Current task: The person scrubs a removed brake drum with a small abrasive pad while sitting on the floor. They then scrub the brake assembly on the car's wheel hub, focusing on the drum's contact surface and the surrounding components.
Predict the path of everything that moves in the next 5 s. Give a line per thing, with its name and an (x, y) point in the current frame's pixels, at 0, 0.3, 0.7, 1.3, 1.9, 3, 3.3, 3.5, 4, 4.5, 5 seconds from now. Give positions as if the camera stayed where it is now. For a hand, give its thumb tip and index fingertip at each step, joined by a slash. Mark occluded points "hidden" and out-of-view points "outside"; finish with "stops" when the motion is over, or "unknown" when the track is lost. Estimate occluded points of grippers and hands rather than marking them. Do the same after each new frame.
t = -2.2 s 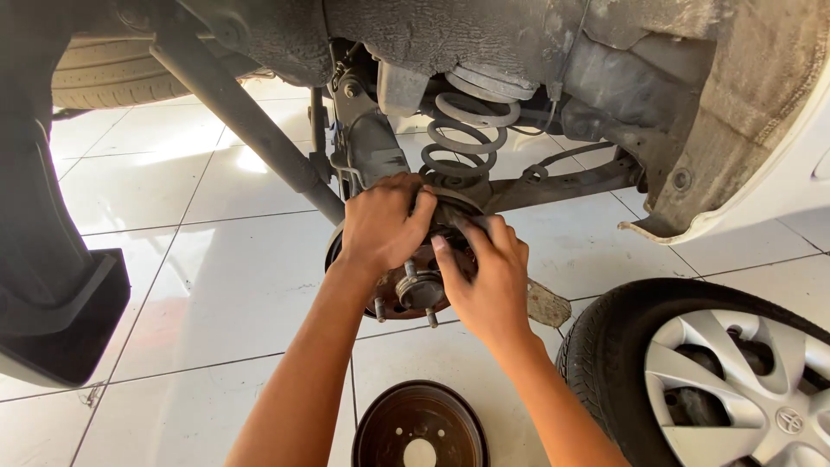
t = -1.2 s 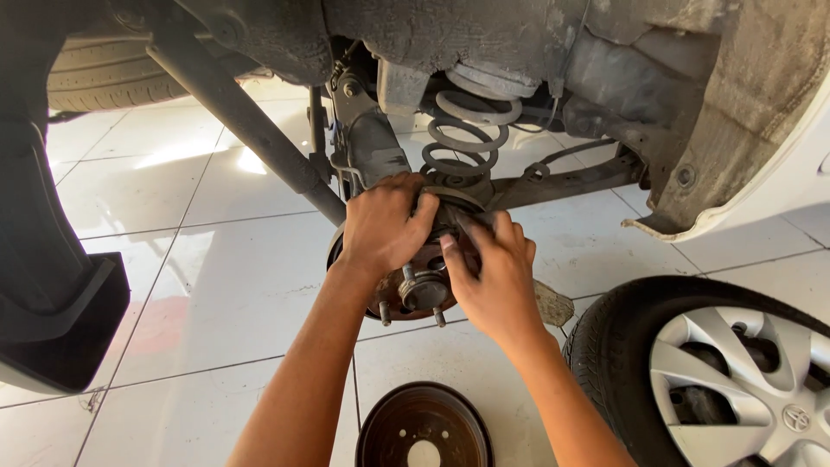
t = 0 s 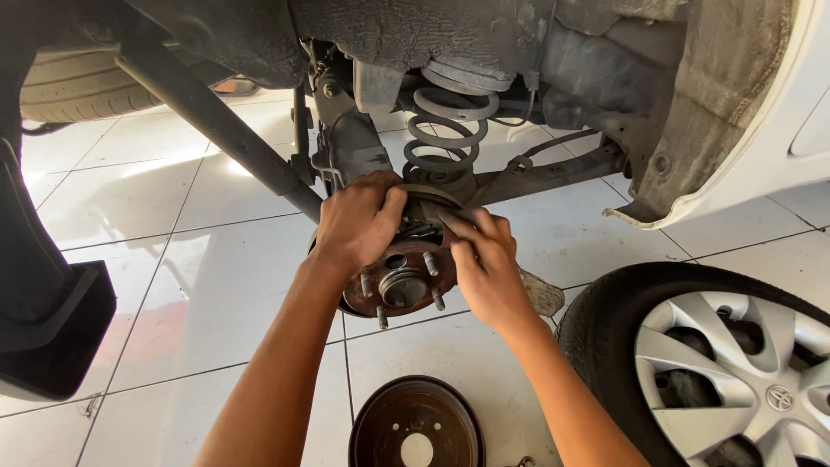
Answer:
small gray abrasive pad: (437, 214) (449, 219) (459, 222) (474, 233) (475, 242) (460, 283) (466, 280) (455, 285) (475, 251) (436, 204) (436, 206)
left hand: (395, 184)/(399, 185) (394, 188)/(394, 193) (395, 188)/(395, 184) (388, 183)/(391, 182) (392, 181)/(389, 179) (431, 206)/(394, 193) (432, 207)/(395, 195) (431, 204)/(394, 190) (432, 205)/(394, 194) (420, 194)/(393, 176) (408, 188)/(391, 170)
right hand: (463, 235)/(442, 213) (466, 238)/(448, 216) (473, 247)/(453, 223) (481, 250)/(461, 230) (478, 261)/(461, 238) (461, 285)/(449, 275) (461, 288)/(452, 274) (460, 289)/(449, 281) (468, 268)/(461, 244) (436, 229)/(429, 204) (441, 230)/(437, 208)

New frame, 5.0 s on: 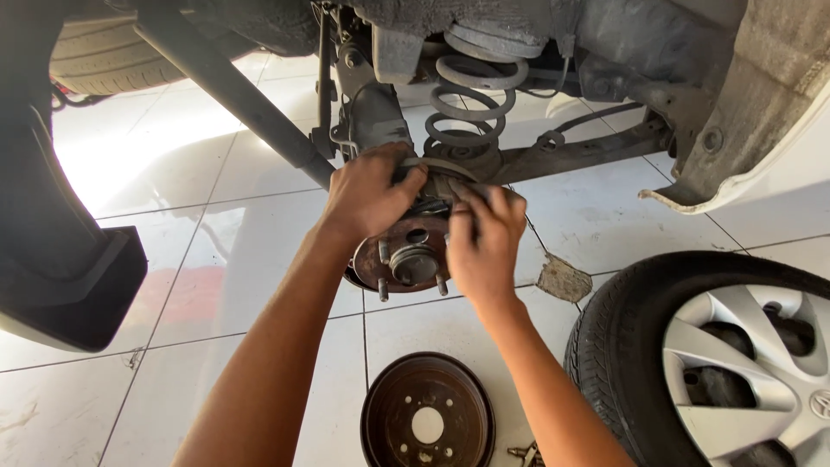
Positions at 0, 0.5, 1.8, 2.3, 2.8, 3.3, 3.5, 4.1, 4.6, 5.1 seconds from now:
small gray abrasive pad: (451, 189) (450, 184) (444, 191) (443, 192) (444, 193) (447, 196) (450, 187) (467, 196) (477, 215) (481, 233)
left hand: (423, 170)/(408, 152) (420, 172)/(410, 153) (422, 176)/(412, 160) (426, 187)/(412, 163) (426, 189)/(412, 169) (427, 189)/(412, 166) (429, 187)/(409, 167) (450, 187)/(408, 178) stops
right hand: (455, 215)/(452, 192) (445, 212)/(449, 188) (431, 217)/(444, 188) (430, 214)/(446, 188) (437, 223)/(450, 198) (440, 219)/(456, 198) (447, 219)/(457, 194) (455, 221)/(464, 202) (470, 231)/(468, 211) (478, 243)/(473, 226)

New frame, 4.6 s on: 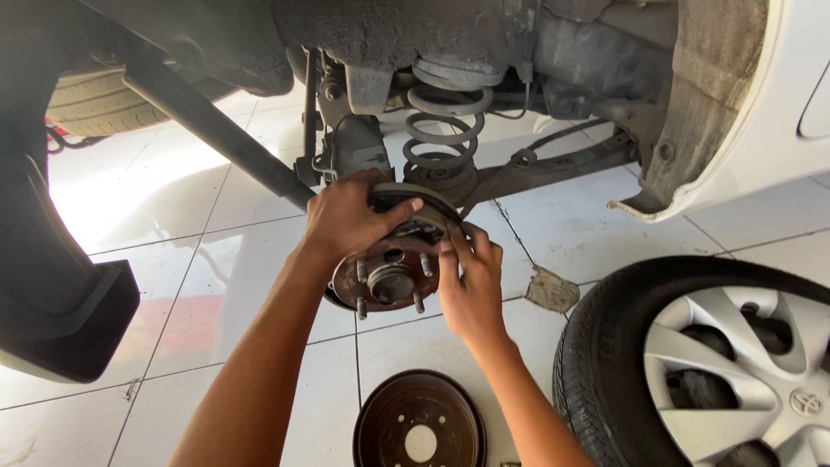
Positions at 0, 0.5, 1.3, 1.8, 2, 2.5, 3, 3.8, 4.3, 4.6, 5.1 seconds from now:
small gray abrasive pad: (451, 231) (458, 247) (459, 265) (464, 269) (461, 257) (430, 211) (426, 213) (421, 218) (429, 214) (454, 229) (461, 286)
left hand: (423, 208)/(388, 197) (423, 208)/(389, 200) (424, 208)/(386, 198) (424, 209)/(386, 201) (423, 211)/(385, 203) (412, 190)/(382, 199) (393, 170)/(388, 183) (400, 180)/(386, 199) (412, 203)/(387, 198) (416, 207)/(388, 199) (418, 208)/(389, 181)
right hand: (444, 247)/(444, 228) (454, 257)/(452, 241) (461, 264)/(447, 260) (456, 270)/(447, 260) (452, 263)/(444, 252) (412, 234)/(425, 213) (408, 236)/(424, 211) (418, 234)/(425, 211) (433, 231)/(430, 222) (447, 247)/(450, 226) (473, 277)/(461, 266)

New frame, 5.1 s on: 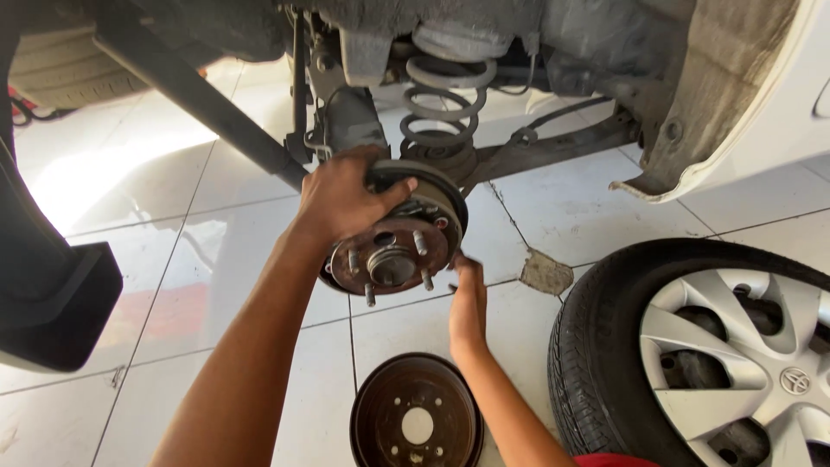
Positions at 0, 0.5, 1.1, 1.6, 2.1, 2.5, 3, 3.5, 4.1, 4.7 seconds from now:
small gray abrasive pad: (458, 262) (469, 222) (435, 193) (423, 189) (417, 192) (411, 187) (400, 176) (408, 175) (451, 187) (420, 259)
left hand: (415, 180)/(383, 151) (417, 180)/(384, 168) (400, 152)/(385, 159) (392, 147)/(386, 159) (392, 145)/(387, 162) (390, 144)/(387, 159) (391, 146)/(387, 162) (395, 150)/(388, 158) (390, 149)/(385, 155) (420, 275)/(420, 259)
right hand: (470, 252)/(457, 241) (468, 242)/(459, 228) (430, 213)/(431, 191) (410, 210)/(409, 186) (404, 217)/(415, 186) (397, 220)/(409, 185) (390, 215)/(417, 182) (427, 220)/(421, 188) (459, 202)/(455, 187) (448, 261)/(442, 256)

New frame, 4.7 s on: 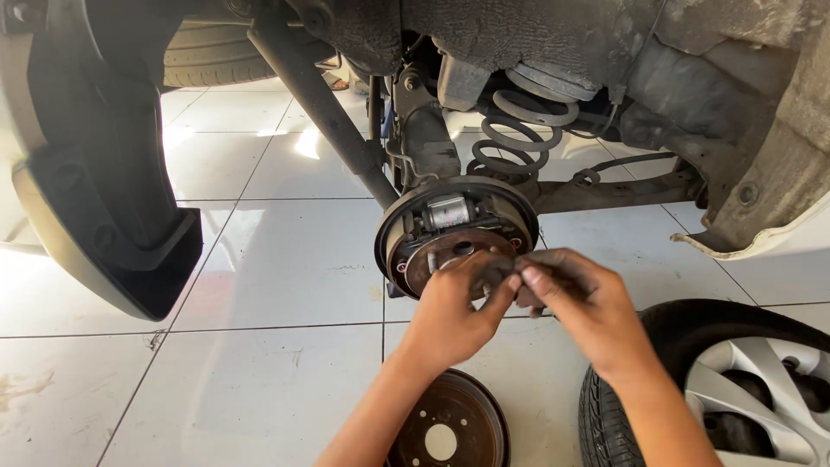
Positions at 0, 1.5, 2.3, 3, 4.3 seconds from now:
small gray abrasive pad: (508, 270) (502, 208) (503, 208) (504, 207) (534, 261)
left hand: (515, 282)/(510, 269) (448, 182)/(433, 172) (454, 195)/(433, 183) stops
right hand: (533, 276)/(522, 272) (513, 231)/(499, 208) (536, 238)/(504, 214) (530, 235)/(509, 211) (522, 271)/(524, 251)

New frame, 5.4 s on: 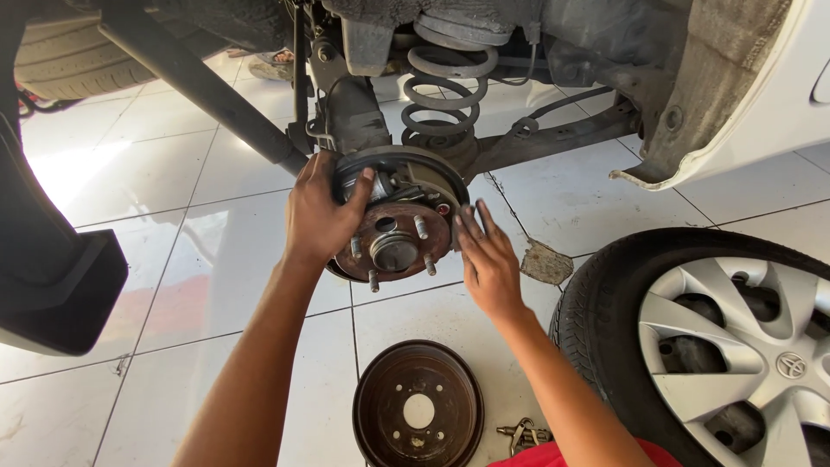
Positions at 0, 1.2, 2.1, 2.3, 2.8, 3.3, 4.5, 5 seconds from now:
small gray abrasive pad: (459, 226) (461, 275) (444, 292) (447, 295) (461, 260) (455, 267) (462, 233) (456, 253)
right hand: (465, 246)/(454, 221) (446, 292)/(447, 265) (458, 258)/(455, 253) (458, 262)/(454, 258) (461, 260)/(454, 248) (450, 259)/(439, 251) (458, 236)/(447, 235) (452, 242)/(440, 244)

